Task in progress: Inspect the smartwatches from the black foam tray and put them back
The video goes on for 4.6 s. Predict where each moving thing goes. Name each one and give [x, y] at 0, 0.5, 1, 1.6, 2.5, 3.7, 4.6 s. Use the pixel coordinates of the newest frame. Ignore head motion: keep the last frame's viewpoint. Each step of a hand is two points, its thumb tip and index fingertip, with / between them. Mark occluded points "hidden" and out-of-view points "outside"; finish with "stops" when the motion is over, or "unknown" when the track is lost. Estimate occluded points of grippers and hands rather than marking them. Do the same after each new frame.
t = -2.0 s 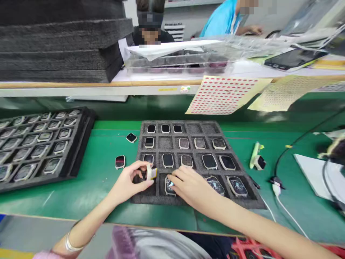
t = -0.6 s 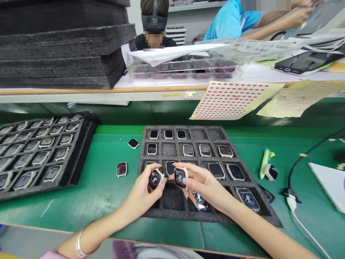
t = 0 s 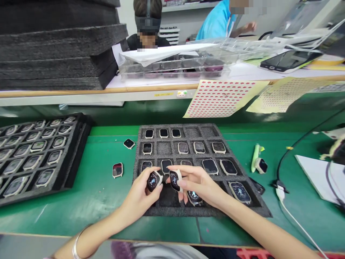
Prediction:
square silver smartwatch: [154, 181] [153, 183] [153, 183] [150, 181] [152, 179] [148, 186] [144, 194]
square silver smartwatch: [175, 180] [175, 181] [175, 180] [176, 179] [177, 174] [176, 192] [169, 194]
left hand: [159, 184]/[161, 169] [159, 185]/[161, 170] [159, 186]/[161, 170] [157, 184]/[157, 167] [161, 185]/[158, 169] [155, 183]/[157, 170] [147, 204]/[152, 185]
right hand: [178, 182]/[167, 167] [177, 183]/[166, 168] [177, 183]/[166, 169] [178, 181]/[167, 166] [180, 171]/[170, 158] [178, 205]/[167, 173] [196, 195]/[191, 190]

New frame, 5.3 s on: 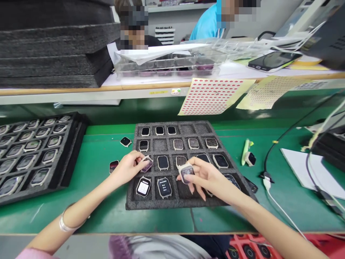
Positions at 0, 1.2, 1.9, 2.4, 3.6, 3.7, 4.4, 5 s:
square silver smartwatch: [187, 173] [177, 162] [179, 167] [179, 168] [179, 167] [179, 165] [183, 167] [183, 179]
square silver smartwatch: [146, 164] [156, 164] [156, 168] [156, 167] [156, 163] [159, 163] [161, 162] [155, 165]
left hand: [150, 161]/[147, 162] [160, 169]/[162, 157] [160, 172]/[164, 161] [160, 172]/[164, 161] [164, 173]/[164, 155] [164, 174]/[163, 153] [160, 167]/[164, 155] [159, 168]/[159, 157]
right hand: [185, 174]/[186, 172] [182, 160]/[172, 149] [183, 166]/[173, 156] [183, 168]/[172, 158] [185, 166]/[172, 153] [185, 165]/[173, 153] [183, 165]/[174, 152] [184, 192]/[173, 166]

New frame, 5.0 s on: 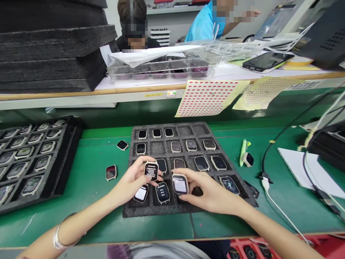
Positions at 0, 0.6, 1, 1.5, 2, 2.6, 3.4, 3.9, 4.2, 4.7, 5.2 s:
square silver smartwatch: [180, 184] [181, 195] stops
square silver smartwatch: [151, 171] [149, 172] [141, 166] [156, 165] [157, 170] [159, 173] [158, 173] [158, 174] [157, 172] [160, 169] [163, 171]
square silver smartwatch: hidden [207, 188] [205, 195] [195, 161] [189, 166] [188, 172] [188, 173] [187, 171] [188, 171] [185, 169] [188, 173]
left hand: [155, 173]/[155, 162] [154, 167]/[154, 164] [150, 174]/[147, 156] [169, 169]/[164, 156] [168, 173]/[167, 161] [165, 178]/[169, 165] [164, 178]/[168, 167] [164, 179]/[170, 168] [163, 176]/[167, 164] [169, 175]/[166, 160] [164, 172]/[169, 162]
right hand: [181, 197]/[170, 170] [208, 185]/[206, 183] [203, 195]/[199, 182] [195, 158]/[187, 150] [194, 167]/[181, 153] [194, 170]/[179, 158] [193, 171]/[178, 159] [191, 172]/[179, 159] [193, 171]/[180, 158] [190, 167]/[178, 158] [189, 169]/[177, 156]

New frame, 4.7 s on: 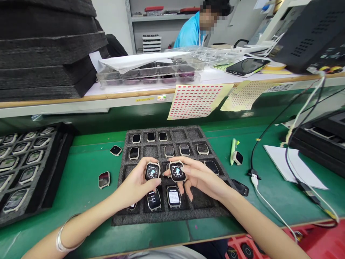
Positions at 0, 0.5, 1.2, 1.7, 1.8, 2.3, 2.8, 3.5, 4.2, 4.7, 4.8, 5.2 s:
square silver smartwatch: [152, 172] [155, 174] [154, 175] [149, 172] [149, 173] [150, 177] [149, 178] [149, 178] [148, 178] [154, 175] stops
left hand: [161, 178]/[158, 163] [156, 175]/[161, 165] [159, 172]/[160, 166] [158, 178]/[156, 162] [158, 177]/[158, 164] [155, 181]/[159, 170] [154, 181]/[158, 169] [154, 182]/[158, 169] [153, 180]/[157, 168] [156, 180]/[159, 165] [155, 179]/[159, 165] [158, 177]/[161, 167]
right hand: [181, 169]/[170, 161] [180, 171]/[168, 158] [182, 165]/[171, 155] [182, 172]/[170, 158] [182, 172]/[170, 158] [181, 174]/[170, 161] [182, 174]/[171, 161] [182, 174]/[170, 161] [184, 176]/[172, 161] [183, 172]/[173, 163] stops

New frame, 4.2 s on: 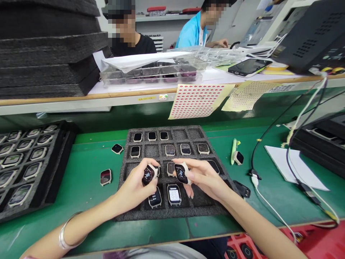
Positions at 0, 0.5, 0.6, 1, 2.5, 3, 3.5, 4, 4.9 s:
square silver smartwatch: [149, 175] [156, 172] [157, 170] [158, 171] [151, 177] [150, 176] [151, 176] [151, 178] [149, 168]
square silver smartwatch: [182, 173] [182, 172] [182, 170] [181, 173] [181, 176] [181, 176] [181, 177] [181, 175] [172, 163]
left hand: [155, 178]/[159, 166] [157, 178]/[161, 163] [156, 177]/[161, 163] [159, 174]/[162, 165] [157, 181]/[160, 171] [155, 181]/[160, 170] [155, 179]/[159, 170] [157, 177]/[161, 166] [153, 176]/[156, 157]
right hand: [185, 173]/[174, 159] [184, 170]/[175, 161] [184, 169]/[173, 156] [183, 170]/[172, 154] [183, 177]/[172, 162] [183, 179]/[172, 162] [183, 179]/[172, 164] [183, 177]/[172, 162] [174, 163]/[165, 149]

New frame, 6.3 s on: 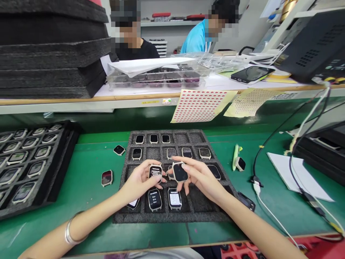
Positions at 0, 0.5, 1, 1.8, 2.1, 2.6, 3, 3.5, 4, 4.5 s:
square silver smartwatch: [155, 173] [134, 172] stops
left hand: [163, 177]/[161, 164] [138, 180]/[139, 166] [161, 172]/[157, 171] [162, 174]/[165, 159] [164, 176]/[165, 156] [164, 180]/[167, 160] [164, 179]/[169, 161] [164, 180]/[169, 163] [164, 177]/[167, 161] [167, 175]/[165, 159]
right hand: [181, 165]/[171, 155] [180, 165]/[170, 158] [183, 171]/[173, 157] [185, 168]/[175, 156] [182, 173]/[172, 158] [183, 176]/[173, 166] [184, 174]/[174, 164] [184, 176]/[174, 164] [185, 174]/[174, 161] [186, 167]/[175, 157]

